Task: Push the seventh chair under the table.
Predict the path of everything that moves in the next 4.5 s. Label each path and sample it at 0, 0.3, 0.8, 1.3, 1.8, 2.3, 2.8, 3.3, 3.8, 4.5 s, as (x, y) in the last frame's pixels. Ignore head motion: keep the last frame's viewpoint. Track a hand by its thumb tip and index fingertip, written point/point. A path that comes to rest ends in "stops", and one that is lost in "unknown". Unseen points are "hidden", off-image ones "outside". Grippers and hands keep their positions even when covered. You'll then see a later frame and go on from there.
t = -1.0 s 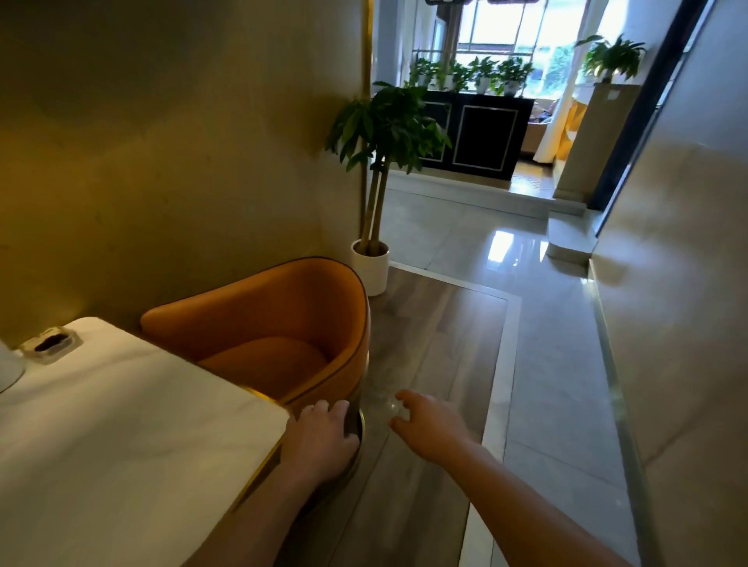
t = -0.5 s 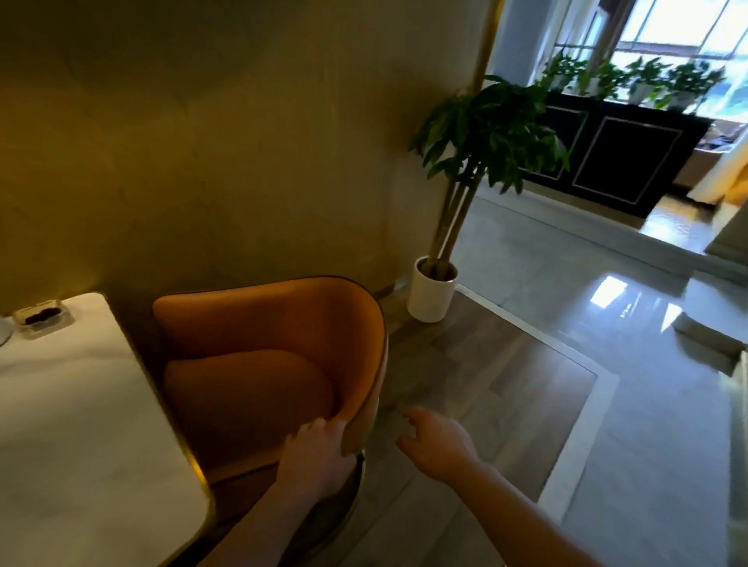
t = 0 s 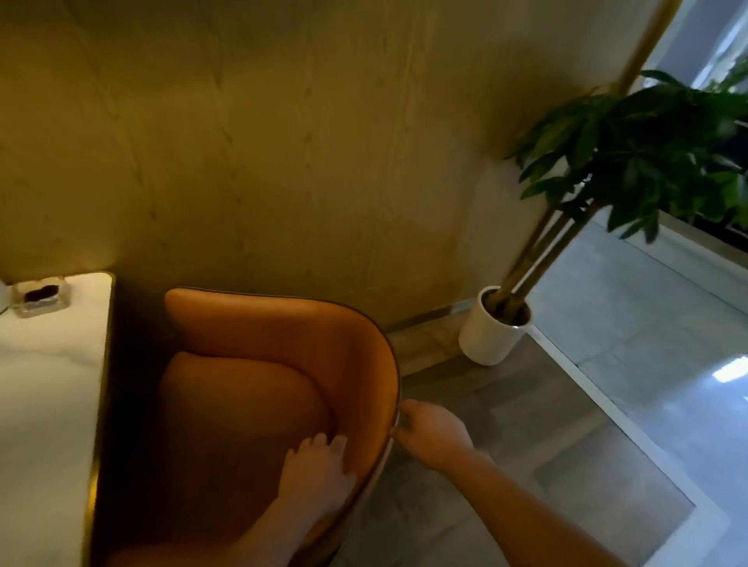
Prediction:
orange leather armchair: (267, 415) (267, 415) (272, 421) (291, 414) (298, 404) (303, 381) (304, 377) (294, 364) (290, 355) (303, 345)
left hand: (353, 459)/(344, 429) (363, 405)/(344, 396) (378, 400)/(366, 407) (377, 399)/(364, 414) (369, 390)/(355, 409) (374, 344)/(366, 369) (370, 359)/(354, 381) (354, 341)/(340, 364) (344, 333)/(324, 354) (346, 334)/(326, 351)
right hand: (390, 419)/(392, 420) (377, 364)/(373, 359) (371, 364)/(372, 365) (371, 361)/(375, 365) (374, 356)/(379, 358) (363, 320)/(363, 326) (357, 319)/(344, 323) (338, 306)/(328, 311) (327, 299)/(317, 305) (330, 299)/(338, 297)

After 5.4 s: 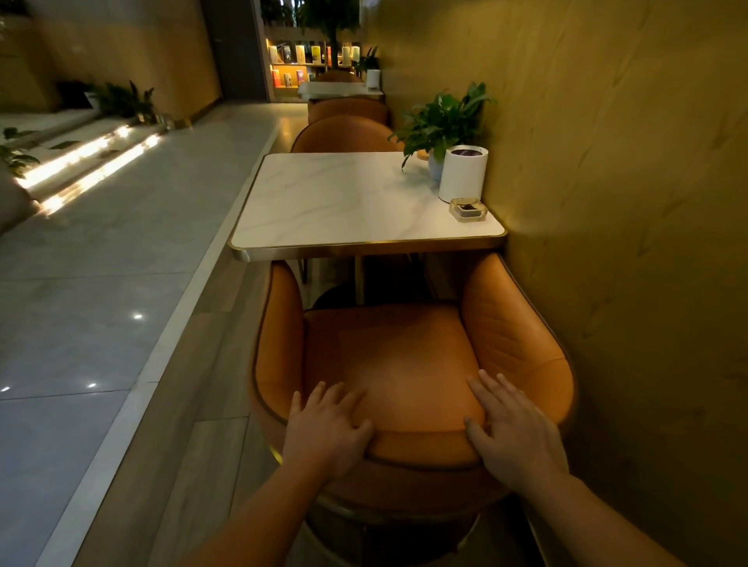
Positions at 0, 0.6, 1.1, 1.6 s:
left hand: (370, 414)/(364, 381) (370, 416)/(361, 387) (370, 417)/(362, 390) (350, 409)/(341, 380)
right hand: (463, 411)/(472, 369) (460, 412)/(469, 375) (461, 412)/(470, 377) (461, 415)/(467, 394)

